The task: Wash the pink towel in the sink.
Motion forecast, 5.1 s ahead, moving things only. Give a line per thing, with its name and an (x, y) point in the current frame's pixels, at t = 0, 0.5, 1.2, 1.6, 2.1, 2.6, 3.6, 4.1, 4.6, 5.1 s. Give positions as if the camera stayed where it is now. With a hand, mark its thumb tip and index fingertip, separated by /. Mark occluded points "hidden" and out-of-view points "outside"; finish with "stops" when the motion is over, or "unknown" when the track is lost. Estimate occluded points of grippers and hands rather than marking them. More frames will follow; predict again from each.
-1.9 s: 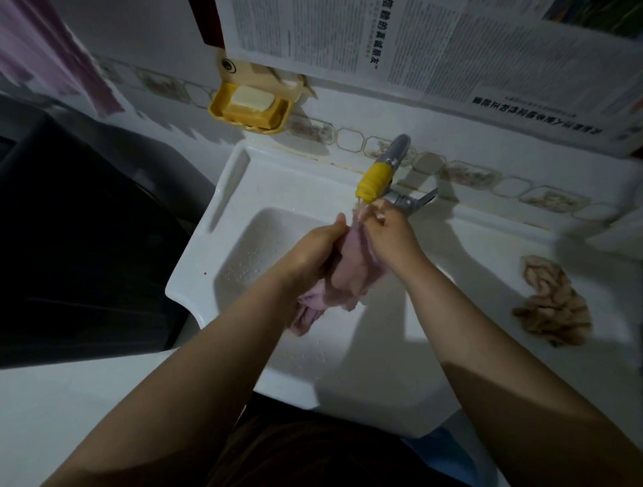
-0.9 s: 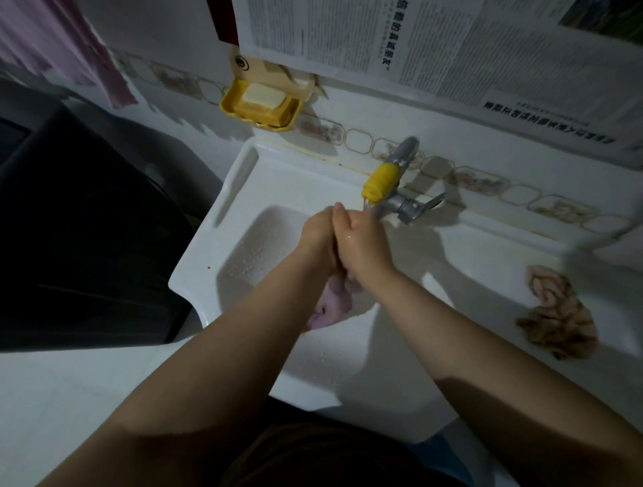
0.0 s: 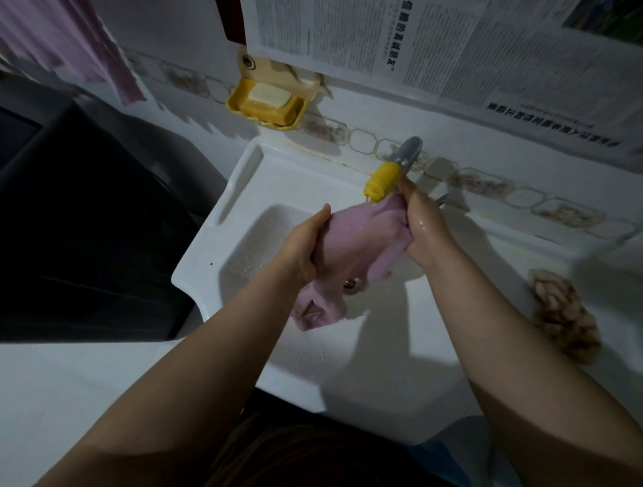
pink towel: (354, 246) (349, 291) (335, 256) (339, 235) (340, 287) (356, 264) (369, 280) (340, 293) (344, 272) (339, 250)
left hand: (334, 206)/(347, 225) (352, 214)/(361, 227) (351, 221)/(341, 229) (327, 189)/(335, 217) (336, 211)/(347, 221) (365, 213)/(376, 230) (359, 212)/(373, 225) (343, 218)/(353, 232) (348, 251)/(348, 241) (334, 210)/(342, 217)
right hand: (384, 174)/(378, 197) (355, 187)/(354, 207) (369, 221)/(377, 235) (373, 189)/(368, 199) (342, 197)/(338, 218) (368, 195)/(371, 203) (365, 198)/(357, 216) (343, 213)/(338, 233) (362, 230)/(354, 249) (338, 211)/(349, 238)

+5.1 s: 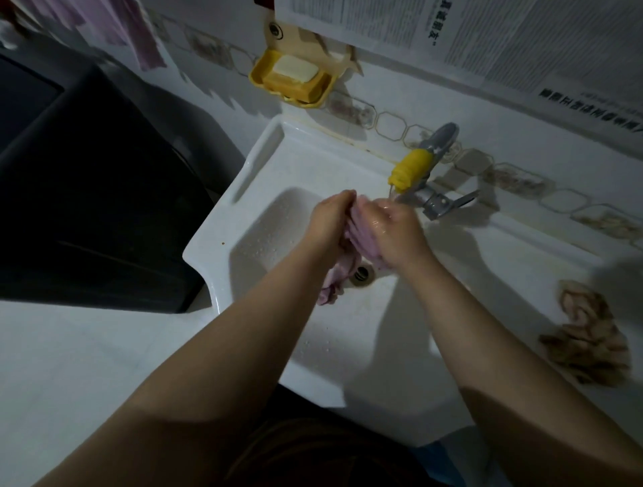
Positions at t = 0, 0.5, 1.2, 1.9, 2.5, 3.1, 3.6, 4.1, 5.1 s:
pink towel: (355, 241) (375, 260) (357, 253) (378, 250) (354, 244) (353, 275) (381, 264) (363, 234) (377, 251)
left hand: (353, 198)/(362, 206) (371, 204)/(384, 232) (358, 222)/(343, 230) (379, 192)/(388, 218) (346, 211)/(329, 226) (359, 195)/(372, 218) (385, 207)/(395, 238) (371, 198)/(359, 214) (379, 185)/(387, 213)
right hand: (358, 199)/(367, 229) (382, 185)/(382, 207) (372, 253)/(382, 243) (382, 186)/(382, 211) (387, 273)/(388, 253) (353, 187)/(353, 219) (386, 191)/(381, 205) (377, 217)/(388, 207) (383, 172)/(382, 194)

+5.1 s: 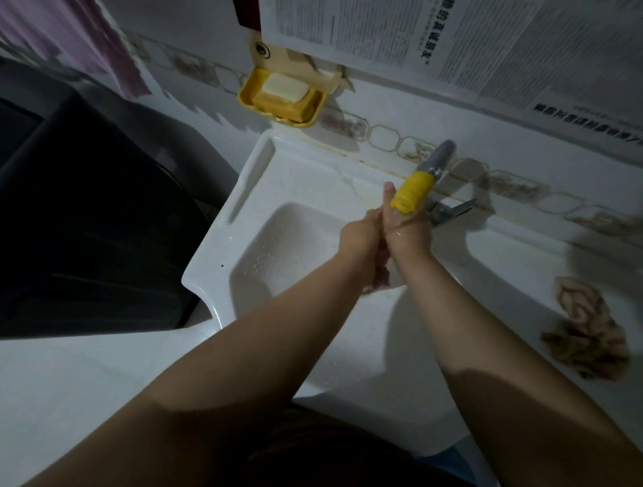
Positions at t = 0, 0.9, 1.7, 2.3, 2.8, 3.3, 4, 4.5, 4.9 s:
pink towel: (381, 267) (358, 294) (357, 280) (363, 268) (372, 285) (371, 280) (355, 249) (369, 257) (366, 288)
left hand: (378, 201)/(388, 230) (371, 219)/(378, 228) (329, 227)/(363, 244) (371, 231)/(361, 262) (369, 228)/(380, 242) (372, 224)/(382, 244) (372, 224)/(374, 220) (339, 258)/(342, 260) (364, 234)/(387, 240)
right hand: (382, 188)/(381, 209) (364, 210)/(360, 236) (360, 268)/(359, 277) (373, 282)/(364, 276) (364, 219)/(365, 246) (378, 199)/(377, 226) (357, 297)/(358, 294) (391, 247)/(385, 237) (365, 221)/(353, 218)

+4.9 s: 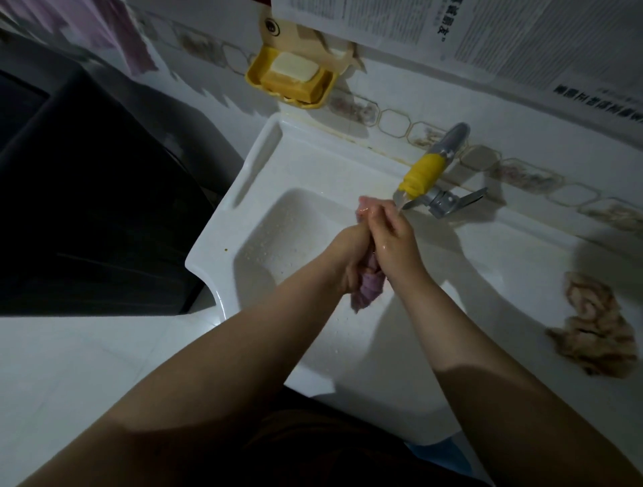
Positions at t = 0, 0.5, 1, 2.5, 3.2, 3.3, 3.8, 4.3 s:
pink towel: (370, 275) (371, 267) (347, 240) (371, 279) (371, 255) (369, 255) (374, 231) (363, 245)
left hand: (370, 221)/(393, 227) (379, 235)/(383, 266) (303, 217)/(306, 215) (370, 205)/(378, 225) (378, 200)/(400, 226) (393, 211)/(399, 242) (341, 212)/(349, 215) (353, 189)/(371, 220)
right hand: (372, 207)/(359, 203) (386, 202)/(378, 211) (376, 265)/(380, 255) (371, 188)/(362, 216) (389, 180)/(382, 214) (396, 182)/(394, 207) (391, 253)/(391, 253) (379, 199)/(369, 231)

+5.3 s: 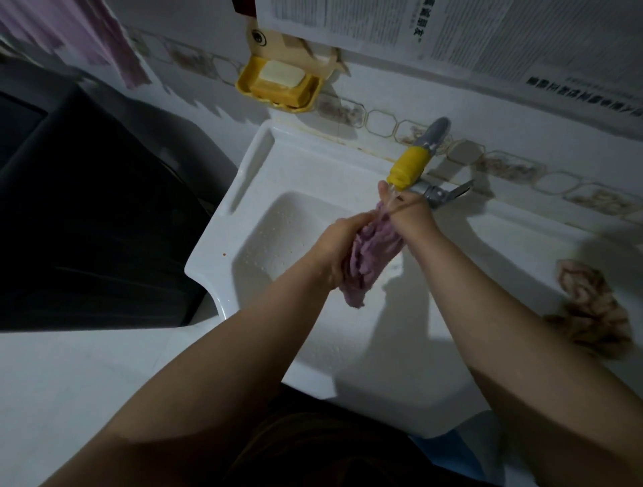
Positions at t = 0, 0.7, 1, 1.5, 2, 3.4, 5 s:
pink towel: (371, 254) (355, 248) (357, 259) (351, 258) (354, 235) (357, 246) (370, 253)
left hand: (375, 221)/(385, 239) (344, 225)/(352, 220) (351, 202)/(369, 218) (351, 192)/(369, 210) (358, 191)/(359, 202) (349, 193)/(358, 199) (381, 208)/(381, 223)
right hand: (376, 188)/(377, 212) (387, 207)/(387, 212) (357, 191)/(353, 223) (354, 185)/(356, 221) (358, 245)/(361, 236) (361, 180)/(352, 210) (370, 181)/(367, 208)

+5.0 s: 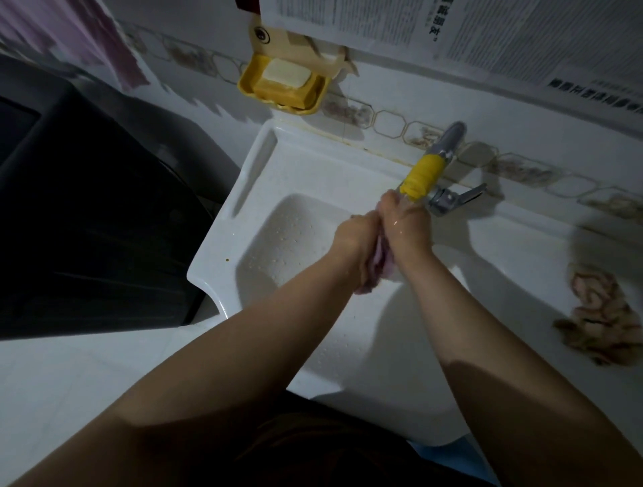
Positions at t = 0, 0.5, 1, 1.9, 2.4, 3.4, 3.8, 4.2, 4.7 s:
pink towel: (379, 261) (366, 253) (378, 244) (372, 268) (382, 258) (365, 281) (374, 243) (394, 256) (372, 224)
left hand: (390, 214)/(389, 228) (362, 187)/(372, 223) (372, 183)/(382, 227) (376, 210)/(384, 233) (387, 236)/(388, 254) (391, 278)/(391, 277) (366, 242)/(356, 239) (420, 240)/(417, 235) (327, 193)/(315, 194)
right hand: (379, 187)/(375, 214) (371, 189)/(370, 223) (398, 198)/(386, 210) (378, 195)/(376, 225) (406, 197)/(401, 206) (373, 263)/(367, 267) (374, 261)/(386, 237) (346, 282)/(361, 286) (388, 245)/(382, 253)

